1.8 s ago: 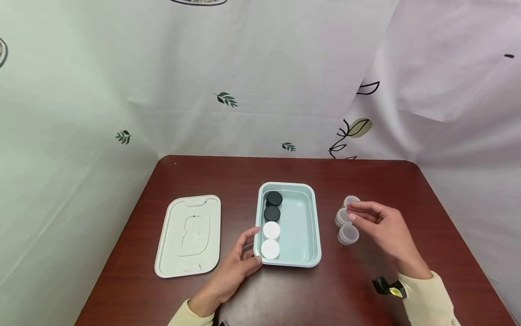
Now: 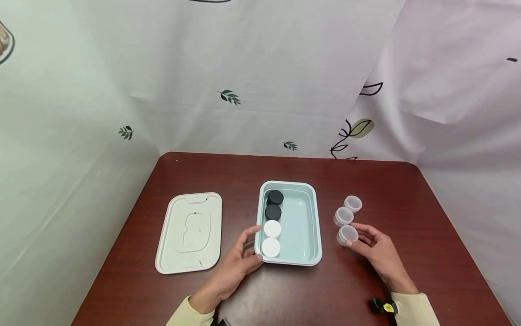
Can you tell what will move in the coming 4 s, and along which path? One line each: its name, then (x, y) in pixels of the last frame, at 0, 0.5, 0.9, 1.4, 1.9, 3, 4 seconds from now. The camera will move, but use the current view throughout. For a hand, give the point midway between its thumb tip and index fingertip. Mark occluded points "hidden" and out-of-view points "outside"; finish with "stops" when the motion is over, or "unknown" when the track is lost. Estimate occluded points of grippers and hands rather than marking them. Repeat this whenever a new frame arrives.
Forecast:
small clear plastic jar: (348, 235) (364, 221) (348, 203) (315, 194) (299, 195) (290, 197) (289, 201)
right hand: (349, 236) (366, 221) (349, 202) (312, 194) (296, 195) (287, 196) (287, 200)

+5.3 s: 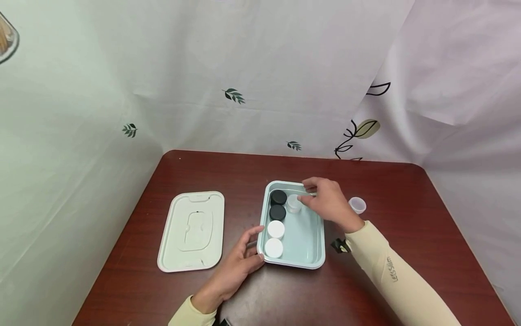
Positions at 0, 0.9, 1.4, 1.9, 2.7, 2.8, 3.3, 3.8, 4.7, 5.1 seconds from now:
small clear plastic jar: (348, 219) (348, 219) (348, 219) (349, 219) (346, 218) (346, 218) (346, 207) (331, 198) (303, 211) (299, 211)
right hand: (299, 191) (344, 199) (353, 211) (349, 214) (345, 218) (345, 217) (344, 205) (327, 197) (299, 211) (295, 212)

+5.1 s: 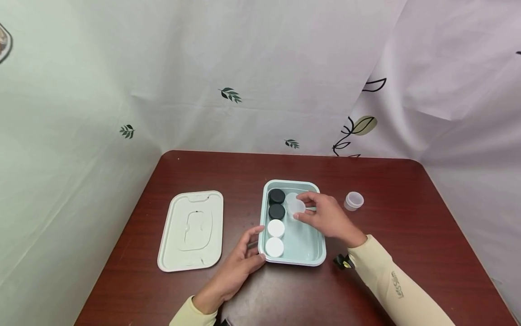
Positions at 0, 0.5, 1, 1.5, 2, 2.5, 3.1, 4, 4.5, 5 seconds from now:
right hand: (293, 210) (289, 212) (289, 213) (289, 215) (288, 215) (292, 208) (314, 192) (354, 186) (353, 196) (354, 200)

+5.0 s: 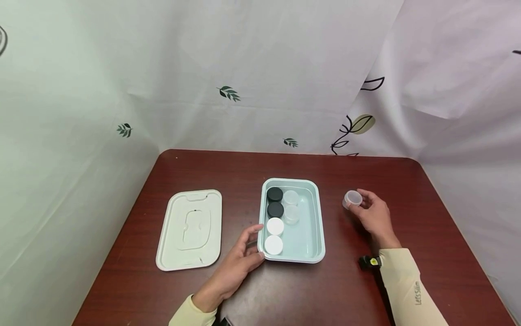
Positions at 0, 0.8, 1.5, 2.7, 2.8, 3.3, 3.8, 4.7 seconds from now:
small clear plastic jar: (352, 199) (341, 191) (316, 200) (294, 228) (293, 228) (292, 230) (291, 231) hidden
left hand: (260, 243) (261, 243) (261, 242) (261, 243) (261, 242) (261, 243) (261, 243) (229, 229)
right hand: (352, 198) (340, 189) (313, 201) (289, 231) (289, 232) (289, 233) (290, 235) (250, 237)

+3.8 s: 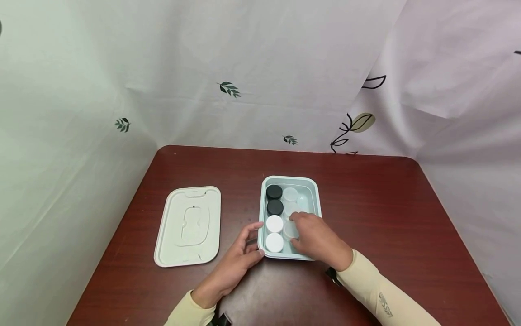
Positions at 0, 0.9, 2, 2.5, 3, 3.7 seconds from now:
white rectangular plastic lid: (189, 225) (189, 225) (190, 226) (191, 227) (192, 214) (240, 188)
left hand: (260, 240) (228, 227) (148, 236) (152, 240) (152, 226) (201, 197)
right hand: (289, 233) (249, 235) (212, 247) (212, 244) (215, 231) (268, 185)

